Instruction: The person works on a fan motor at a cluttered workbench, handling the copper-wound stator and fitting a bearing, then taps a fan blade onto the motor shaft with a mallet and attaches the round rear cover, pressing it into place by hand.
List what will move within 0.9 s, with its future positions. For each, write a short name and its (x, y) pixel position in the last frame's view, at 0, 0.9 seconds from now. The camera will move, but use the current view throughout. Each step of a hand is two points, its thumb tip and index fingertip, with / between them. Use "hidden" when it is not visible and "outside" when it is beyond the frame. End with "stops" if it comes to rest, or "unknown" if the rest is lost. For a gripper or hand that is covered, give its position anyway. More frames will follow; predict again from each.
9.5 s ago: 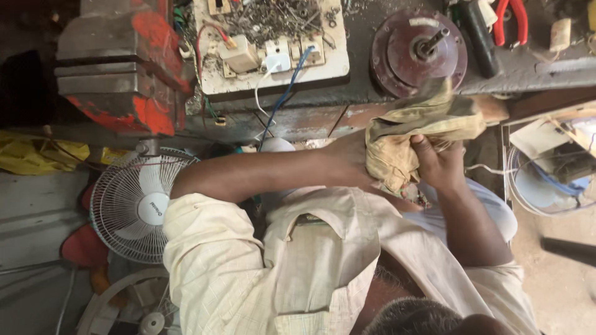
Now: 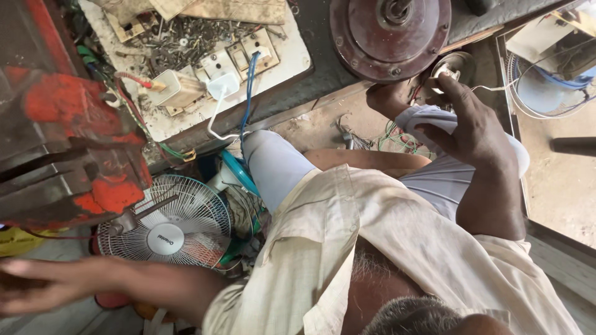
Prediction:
right hand: (421, 131)/(444, 76) (417, 139)/(432, 93)

